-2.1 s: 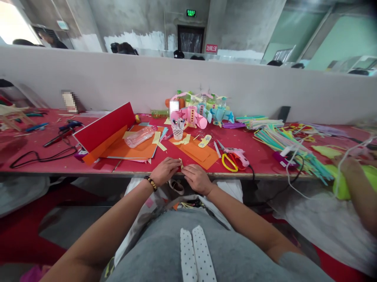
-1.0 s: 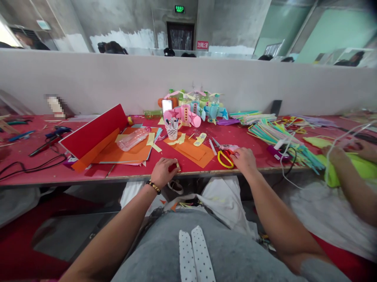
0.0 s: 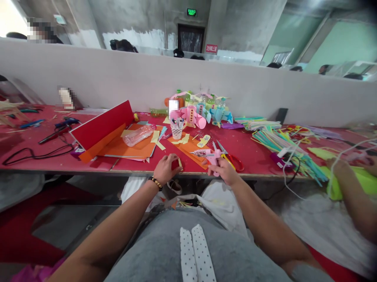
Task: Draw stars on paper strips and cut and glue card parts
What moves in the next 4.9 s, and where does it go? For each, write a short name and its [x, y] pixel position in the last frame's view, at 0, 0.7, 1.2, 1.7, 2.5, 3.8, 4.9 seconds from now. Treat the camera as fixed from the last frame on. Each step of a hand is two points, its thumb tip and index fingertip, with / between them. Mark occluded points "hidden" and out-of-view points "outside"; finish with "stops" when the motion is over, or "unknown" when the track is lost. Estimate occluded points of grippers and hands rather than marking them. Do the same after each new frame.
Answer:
pink hot glue gun: [211, 155] [193, 156] [193, 156] [192, 156] [194, 160] [196, 164] [233, 149]
right hand: [208, 166]/[206, 163] [193, 164]/[195, 163] [193, 164]/[195, 163] [193, 165]/[194, 163] [196, 169]/[197, 168] [198, 174]/[199, 172] [233, 151]/[236, 155]

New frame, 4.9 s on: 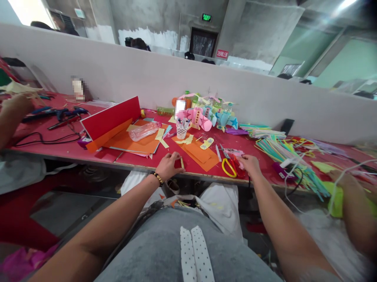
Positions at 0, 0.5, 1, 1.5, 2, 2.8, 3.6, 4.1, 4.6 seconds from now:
left hand: [184, 170]/[181, 159] [184, 170]/[181, 159] [184, 170]/[182, 157] [184, 169]/[183, 157] [185, 169]/[183, 157] [185, 167]/[184, 157] [182, 159]/[181, 160] stops
right hand: [237, 157]/[239, 160] [235, 154]/[237, 155] [192, 167]/[183, 164] stops

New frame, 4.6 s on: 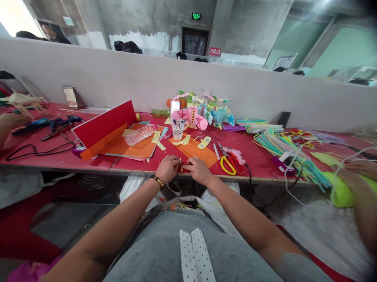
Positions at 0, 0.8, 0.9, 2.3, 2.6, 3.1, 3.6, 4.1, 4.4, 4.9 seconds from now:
left hand: [179, 163]/[184, 164] [178, 164]/[183, 164] [178, 164]/[183, 164] [178, 164]/[183, 163] [179, 164]/[183, 164] [178, 164]/[183, 163] [181, 169]/[184, 164] [184, 177]/[184, 166] [179, 163]/[178, 166] [177, 156]/[179, 161]

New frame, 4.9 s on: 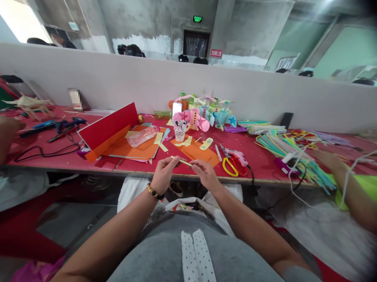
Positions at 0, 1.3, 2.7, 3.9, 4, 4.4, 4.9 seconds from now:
thin rolled yellow paper strip: [185, 163] [197, 153] [185, 153] [181, 147] [181, 147] [179, 146] [177, 144]
orange card piece with rounded end: hidden hidden [195, 157] [195, 153] [195, 153] [204, 150] [197, 151]
left hand: [179, 158]/[182, 163] [192, 156]/[192, 149] [183, 152]/[182, 153] [176, 147]/[176, 150] [176, 147]/[176, 150] [175, 147]/[175, 150] [174, 145]/[174, 148]
right hand: [192, 166]/[189, 165] [203, 154]/[203, 159] [204, 157]/[205, 152] [202, 160]/[204, 162] [202, 159]/[203, 161] [209, 155]/[209, 155] [208, 158]/[203, 156]

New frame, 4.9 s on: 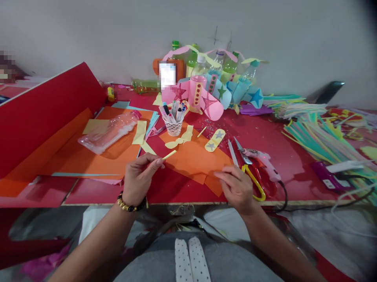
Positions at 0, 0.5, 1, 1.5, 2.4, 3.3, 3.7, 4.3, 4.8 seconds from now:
orange card piece with rounded end: [203, 162] [200, 169] [195, 177] [189, 174] [188, 151] [187, 165] [191, 172] stops
right hand: [222, 176]/[214, 175] [222, 172]/[221, 163] [215, 174]/[213, 166] [206, 171]/[204, 162] [213, 157]/[207, 157] [212, 169]/[208, 170] [210, 163]/[210, 160] [210, 159]/[208, 151] [209, 164]/[205, 155]

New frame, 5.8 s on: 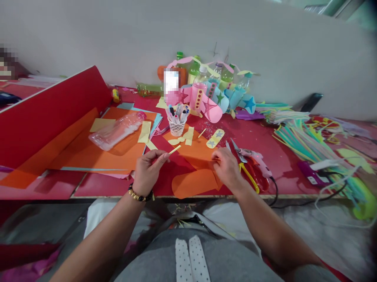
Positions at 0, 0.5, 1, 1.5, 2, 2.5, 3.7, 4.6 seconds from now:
thin rolled yellow paper strip: [174, 150] [174, 150] [188, 200] [187, 203] [188, 206] [190, 205] [183, 197] [183, 198]
orange card piece with rounded end: [194, 183] [194, 183] [194, 183] [196, 184] [200, 189] [202, 191] [209, 185] [202, 182]
orange card piece with rounded end: [197, 154] [196, 162] [198, 163] [202, 167] [201, 168] [203, 164] [207, 165] [207, 165]
left hand: [168, 155]/[168, 159] [168, 155]/[168, 159] [177, 196]/[179, 195] [180, 203]/[183, 201] [181, 205]/[184, 204] [184, 203]/[186, 203] [174, 196]/[177, 196] [174, 197]/[177, 198]
right hand: [215, 162]/[211, 161] [214, 166]/[206, 165] [217, 167]/[207, 166] [217, 163]/[214, 157] [215, 162]/[211, 155] [223, 160]/[217, 160] [224, 182]/[222, 172] [225, 186]/[215, 189]

